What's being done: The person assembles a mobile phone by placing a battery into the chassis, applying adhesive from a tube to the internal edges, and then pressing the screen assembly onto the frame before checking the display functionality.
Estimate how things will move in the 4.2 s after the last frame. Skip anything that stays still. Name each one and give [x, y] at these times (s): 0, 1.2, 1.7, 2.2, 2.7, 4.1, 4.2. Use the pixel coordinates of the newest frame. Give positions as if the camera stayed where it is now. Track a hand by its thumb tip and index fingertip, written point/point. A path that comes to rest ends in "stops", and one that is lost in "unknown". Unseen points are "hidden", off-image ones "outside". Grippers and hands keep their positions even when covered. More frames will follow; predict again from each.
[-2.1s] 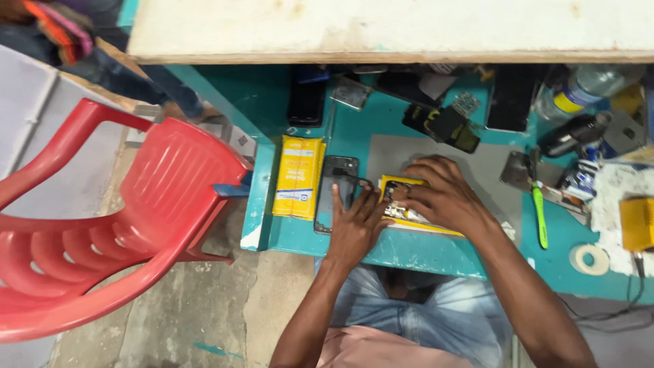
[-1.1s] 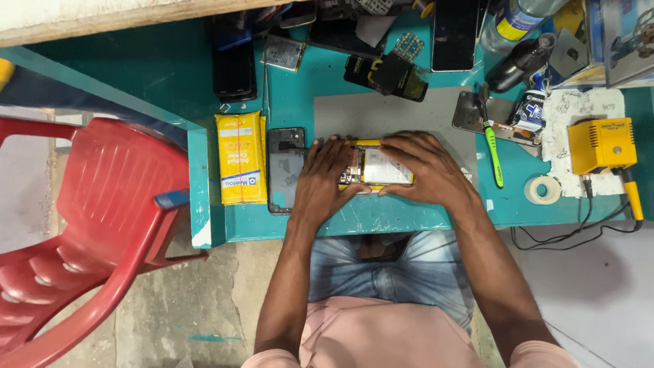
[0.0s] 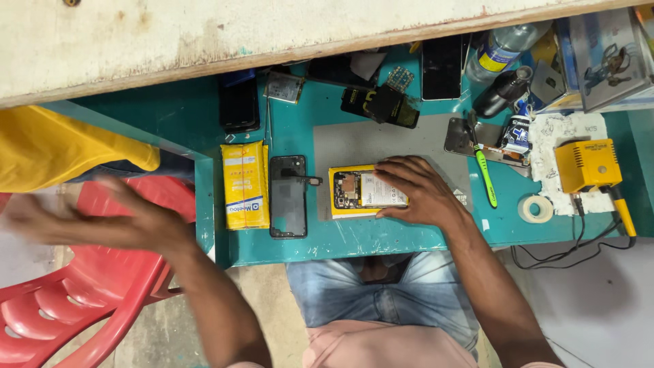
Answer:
left hand: [113, 180]/[50, 198] [366, 220]/[337, 173] [363, 225]/[331, 172] [361, 224]/[331, 174] [351, 230]/[320, 182] [356, 230]/[327, 175] [354, 230]/[326, 175]

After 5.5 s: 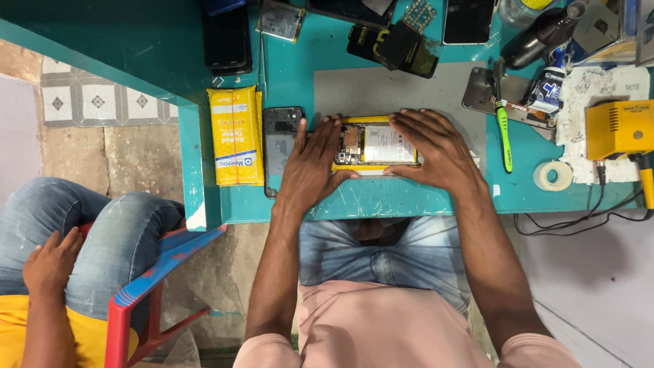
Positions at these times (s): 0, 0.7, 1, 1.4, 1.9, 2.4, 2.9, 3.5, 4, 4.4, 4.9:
yellow padded envelope: [376, 145] [376, 145] [376, 145] [376, 145] [376, 145] [376, 145] [376, 145] [380, 144] [385, 147] [382, 147] [387, 154]
left hand: [359, 181]/[334, 122] [359, 181]/[334, 121] [355, 182]/[334, 121] [356, 181]/[336, 119] [355, 173]/[338, 121] [356, 171]/[339, 120] [355, 173]/[339, 119] [341, 163]/[313, 122] [333, 156]/[334, 128] [343, 165]/[336, 139] [341, 168]/[336, 141]
right hand: [388, 175]/[393, 122] [388, 177]/[393, 123] [390, 177]/[394, 121] [392, 180]/[396, 120] [374, 172]/[367, 133] [369, 185]/[365, 137] [384, 174]/[367, 137] [391, 175]/[376, 135] [390, 176]/[377, 132] [390, 176]/[373, 138] [403, 172]/[381, 130]

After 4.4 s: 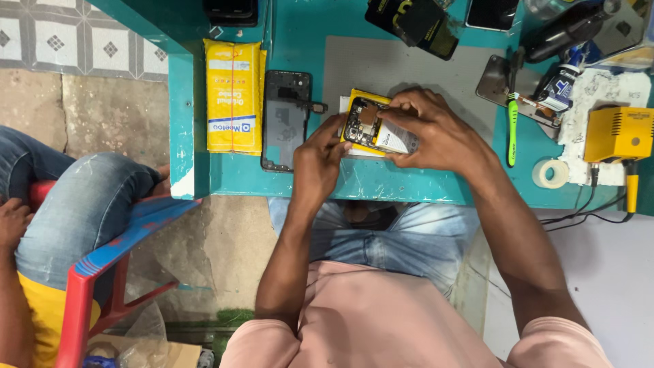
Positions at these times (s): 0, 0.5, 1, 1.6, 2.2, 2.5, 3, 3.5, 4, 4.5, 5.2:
opened smartphone with exposed battery: [388, 129] [400, 123] [423, 151] [398, 237] [393, 219] [385, 221] [373, 240] [382, 262] stops
left hand: [347, 143]/[342, 114] [345, 146]/[343, 116] [354, 141]/[385, 120] [362, 208]/[388, 229] [357, 196]/[387, 193] [345, 192]/[382, 190] [341, 201]/[376, 212] [353, 210]/[381, 226] [351, 217]/[384, 218] [359, 217]/[383, 220] [361, 219]/[385, 221]
right hand: [396, 159]/[382, 116] [410, 155]/[392, 108] [461, 165]/[402, 139] [435, 237]/[381, 225] [429, 222]/[391, 215] [421, 235]/[394, 232] [402, 271]/[396, 257] [418, 258]/[406, 191] [424, 263]/[399, 195] [416, 265]/[399, 196] [416, 270]/[399, 201]

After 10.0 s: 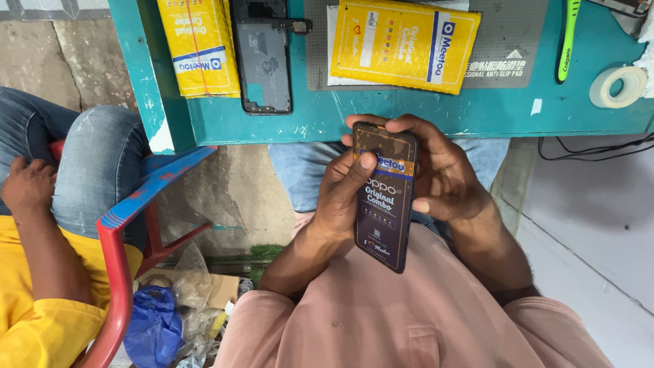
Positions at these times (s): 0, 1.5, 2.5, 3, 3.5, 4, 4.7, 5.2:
opened smartphone with exposed battery: [383, 196] [448, 63] [386, 44] [384, 43] [391, 39] [388, 40] [391, 39] [395, 38]
yellow padded envelope: [405, 46] [371, 42] [378, 47] [378, 45] [383, 43] stops
left hand: [364, 156]/[388, 156] [359, 78]/[344, 19] [335, 106]/[324, 13] [345, 104]/[323, 10] [404, 76]/[400, 37] [407, 82]/[401, 29] [413, 78]/[407, 28] [399, 80]/[417, 2]
right hand: [416, 203]/[390, 121] [505, 100]/[451, 60] [421, 85]/[392, 49] [420, 92]/[402, 31] [428, 77]/[442, 48] [405, 95]/[418, 63] [416, 95]/[438, 58] [424, 92]/[441, 52]

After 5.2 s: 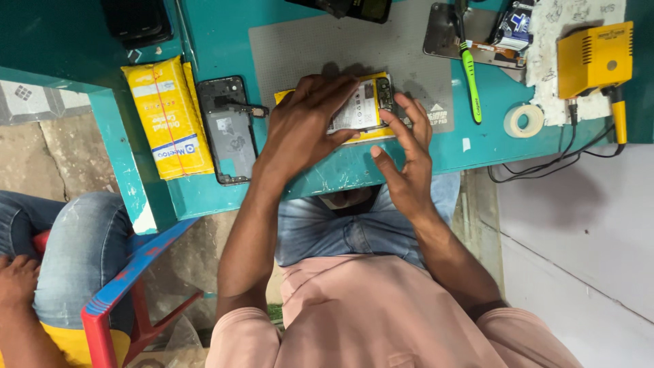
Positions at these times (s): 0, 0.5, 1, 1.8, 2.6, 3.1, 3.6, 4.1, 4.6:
glue tube with blue cap: [515, 25] [515, 25] [510, 13] [412, 138] [368, 177] [366, 167] [345, 165] [356, 160] [369, 194]
left hand: [351, 139]/[352, 81] [351, 135]/[350, 79] [352, 138]/[351, 85] [385, 186]/[385, 141] [355, 178]/[352, 156] [351, 184]/[343, 150] [337, 168]/[339, 147] [361, 179]/[372, 177] [332, 197]/[342, 179]
right hand: [371, 149]/[379, 115] [513, 55]/[529, 24] [518, 48]/[520, 31] [396, 175]/[391, 162] [372, 172]/[395, 151] [358, 185]/[359, 170] [356, 183]/[364, 149] [375, 168]/[384, 158] [387, 193]/[383, 173]

